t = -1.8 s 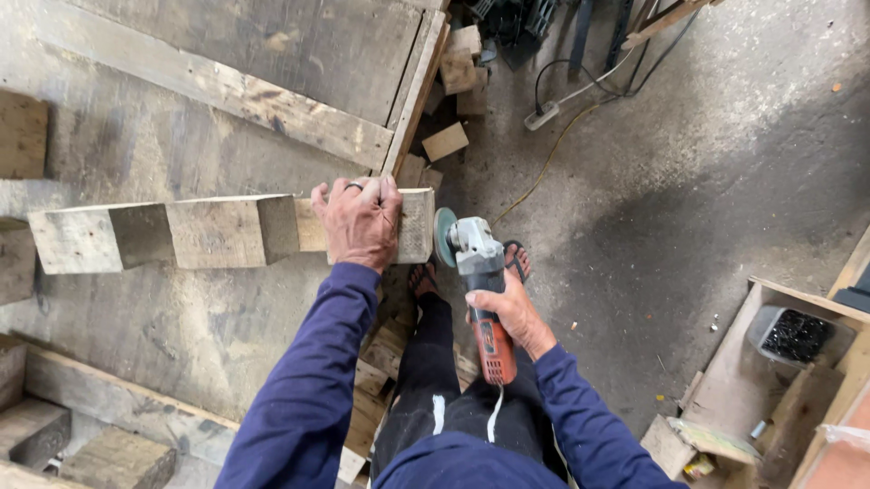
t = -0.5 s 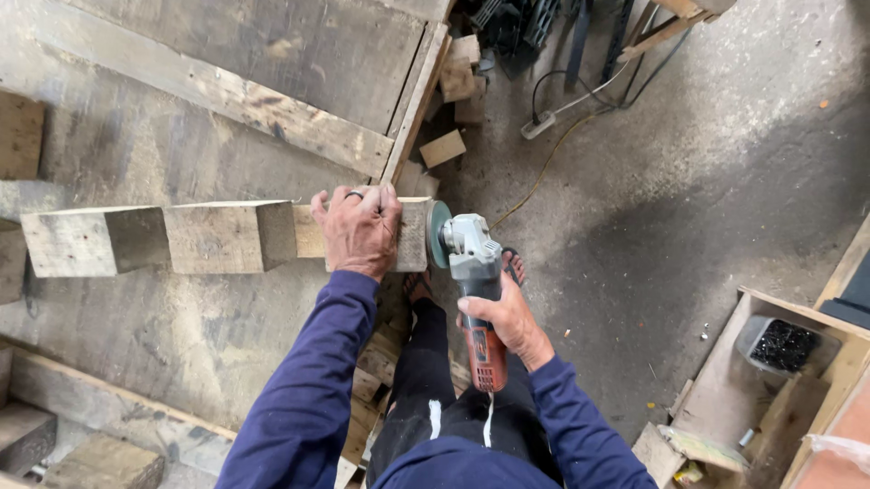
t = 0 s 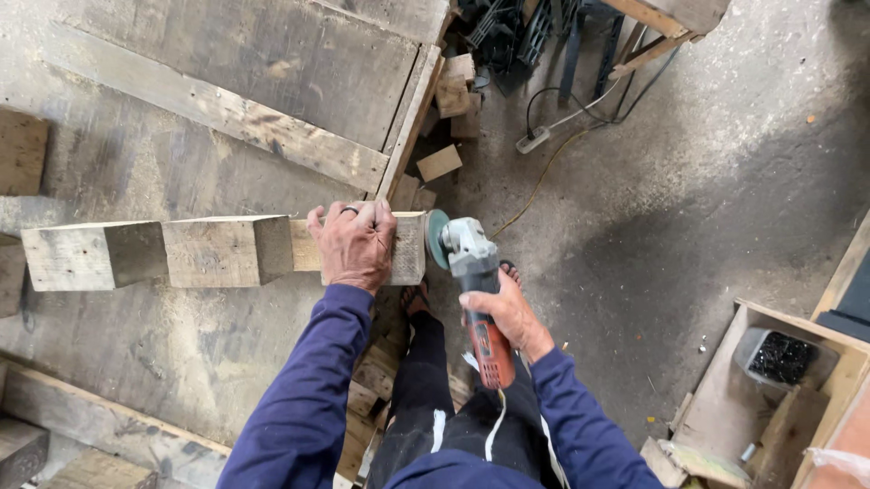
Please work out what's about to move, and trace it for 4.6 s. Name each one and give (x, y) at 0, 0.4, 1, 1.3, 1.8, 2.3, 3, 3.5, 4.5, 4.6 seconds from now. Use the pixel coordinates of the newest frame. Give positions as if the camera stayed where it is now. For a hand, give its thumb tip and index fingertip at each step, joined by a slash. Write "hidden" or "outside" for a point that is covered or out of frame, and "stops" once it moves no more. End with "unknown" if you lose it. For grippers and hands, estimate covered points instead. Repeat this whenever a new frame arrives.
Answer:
orange and grey angle grinder: (480, 293) (475, 293) (477, 307) (478, 318) (475, 304) (476, 304) (525, 301) (502, 296) (431, 296) (430, 296)
wooden pallet runner with three blocks: (226, 251) (225, 249) (231, 253) (227, 248) (228, 250) (231, 249) (248, 251) (248, 251) (232, 133) (182, 152)
left hand: (388, 212)/(381, 215) (390, 211)/(384, 213) (389, 210)/(383, 220) (389, 214)/(384, 220) (391, 209)/(382, 224) (390, 214)/(384, 223) (491, 382)/(475, 338) (480, 396)/(461, 350) (297, 233)/(221, 213) (280, 236)/(187, 224)
right hand: (464, 297)/(467, 280) (461, 293)/(462, 287) (466, 315)/(463, 296) (467, 317)/(465, 314) (469, 304)/(464, 301) (468, 304)/(463, 308) (525, 296)/(507, 295) (509, 285)/(499, 272) (421, 314)/(420, 302) (418, 312)/(418, 302)

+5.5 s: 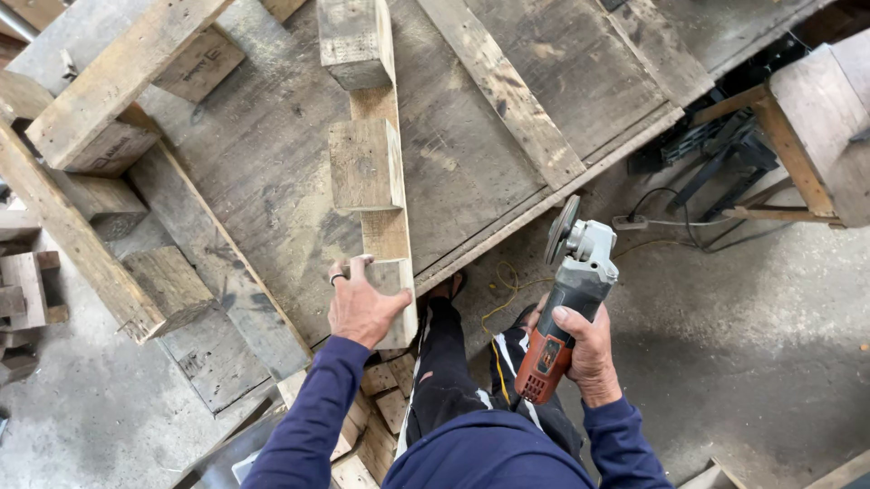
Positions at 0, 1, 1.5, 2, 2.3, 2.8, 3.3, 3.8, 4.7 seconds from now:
orange and grey angle grinder: (568, 306) (621, 335) (598, 355) (648, 326) (654, 320) (622, 334) (600, 333) (599, 331) (588, 324)
wooden pallet runner with three blocks: (367, 166) (467, 91) (458, 152) (480, 156) (480, 156) (480, 156) (457, 146) (452, 144) (448, 138)
left hand: (408, 295)/(364, 261) (511, 240)/(565, 169) (535, 245)/(569, 172) (580, 391)/(624, 377) (582, 378)/(619, 365) (606, 231)/(598, 227) (615, 173)/(584, 186) (607, 169)/(578, 185) (606, 169)/(578, 181)
right hand: (560, 313)/(546, 300) (617, 336)/(603, 314) (599, 353)/(590, 328) (639, 323)/(619, 313) (651, 314)/(632, 309) (616, 330)/(609, 318) (596, 335)/(589, 313) (595, 334)/(588, 311) (584, 323)/(576, 307)

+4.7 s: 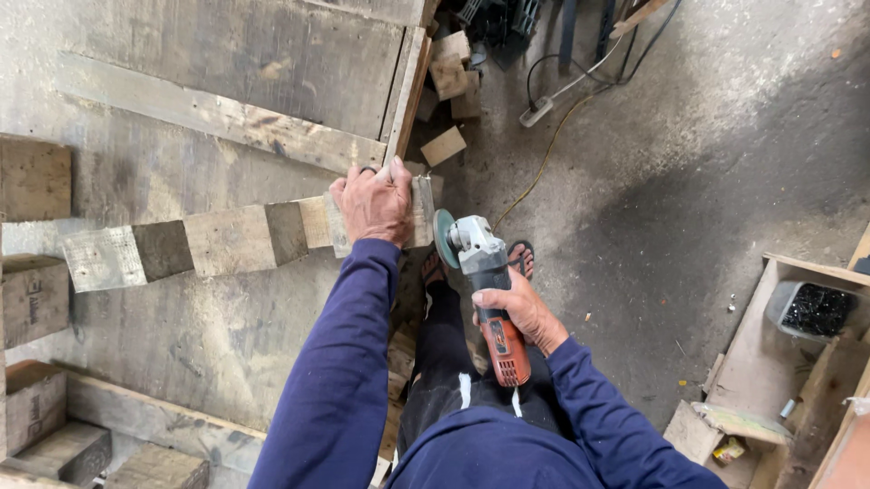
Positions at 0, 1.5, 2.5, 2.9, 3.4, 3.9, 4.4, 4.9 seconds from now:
orange and grey angle grinder: (492, 292) (494, 303) (487, 273) (487, 269) (485, 256) (483, 252) stops
right hand: (479, 297)/(481, 280) (479, 311)/(473, 286) (476, 283)/(471, 267) (475, 279)/(469, 258) (472, 263)/(472, 247) (471, 258)/(470, 242) (471, 250)/(471, 238) (471, 248)/(473, 241)

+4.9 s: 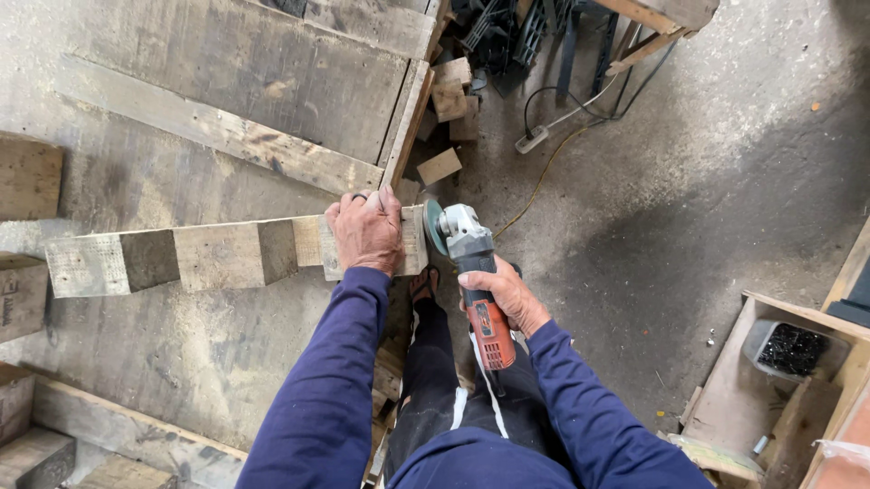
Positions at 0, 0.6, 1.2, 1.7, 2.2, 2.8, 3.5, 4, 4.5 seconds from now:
orange and grey angle grinder: (477, 277) (478, 284) (475, 295) (479, 303) (475, 290) (479, 282) (477, 280) (476, 288) (478, 308)
right hand: (465, 277)/(468, 269) (471, 285)/(466, 278) (465, 299)/(467, 288) (466, 310)/(466, 291) (463, 299)/(464, 281) (464, 286)/(467, 271) (470, 282)/(468, 274) (469, 290)/(468, 284) (467, 310)/(465, 302)

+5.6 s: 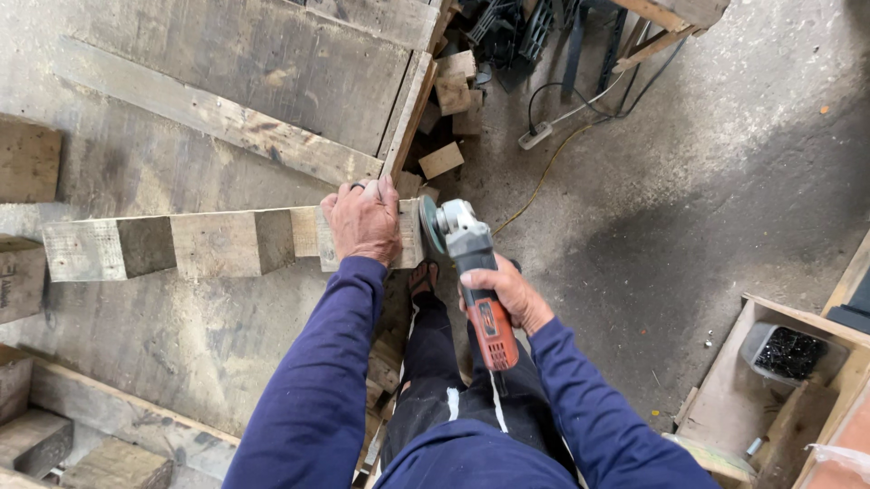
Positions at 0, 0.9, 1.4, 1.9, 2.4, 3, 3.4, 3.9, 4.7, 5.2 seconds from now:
orange and grey angle grinder: (477, 276) (475, 275) (476, 276) (474, 283) (470, 302) (475, 322) (478, 319) (477, 312) (478, 282) (476, 296)
right hand: (469, 277)/(466, 270) (462, 278)/(465, 264) (461, 280)/(464, 260) (464, 292)/(463, 271) (457, 311)/(457, 291) (461, 330)/(461, 303) (465, 327)/(467, 302) (465, 314)/(467, 301) (469, 286)/(469, 277) (466, 299)/(463, 291)

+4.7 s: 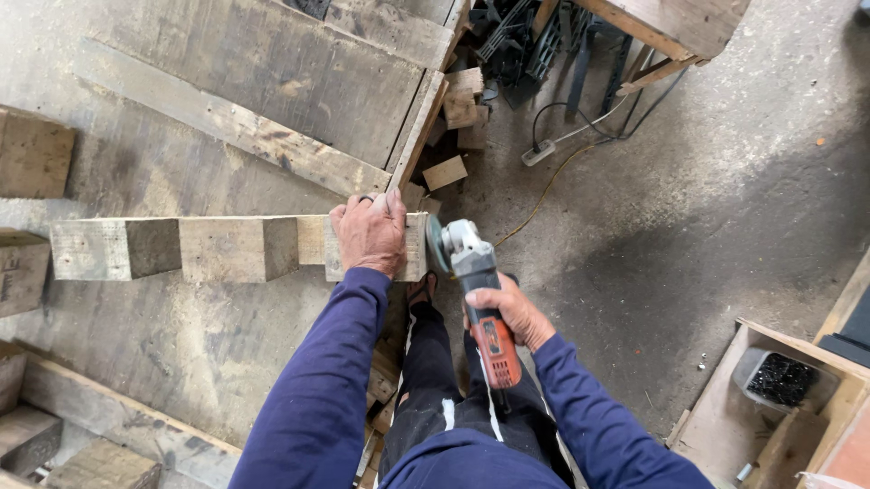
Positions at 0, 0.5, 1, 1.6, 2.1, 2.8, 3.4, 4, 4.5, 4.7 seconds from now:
orange and grey angle grinder: (481, 295) (479, 309) (483, 315) (478, 303) (481, 340) (477, 318) (481, 303) (501, 328) (472, 326) (433, 339)
wooden pallet runner with three blocks: (235, 249) (235, 249) (234, 249) (230, 249) (232, 254) (232, 253) (232, 250) (231, 255) (218, 317) (218, 317)
left hand: (397, 193)/(393, 208) (395, 193)/(392, 209) (396, 193)/(391, 209) (391, 191)/(388, 206) (391, 190)/(389, 205) (397, 192)/(393, 207) (398, 191)/(391, 204) (389, 186)/(384, 192) (448, 448)/(429, 392) (427, 446)/(403, 401)
right hand: (473, 299)/(472, 290) (470, 312)/(466, 303) (473, 320)/(468, 308) (471, 305)/(468, 301) (474, 340)/(471, 331) (464, 325)/(464, 306) (465, 307)/(469, 290) (492, 325)/(486, 316) (459, 339)/(449, 323) (412, 358)/(408, 338)

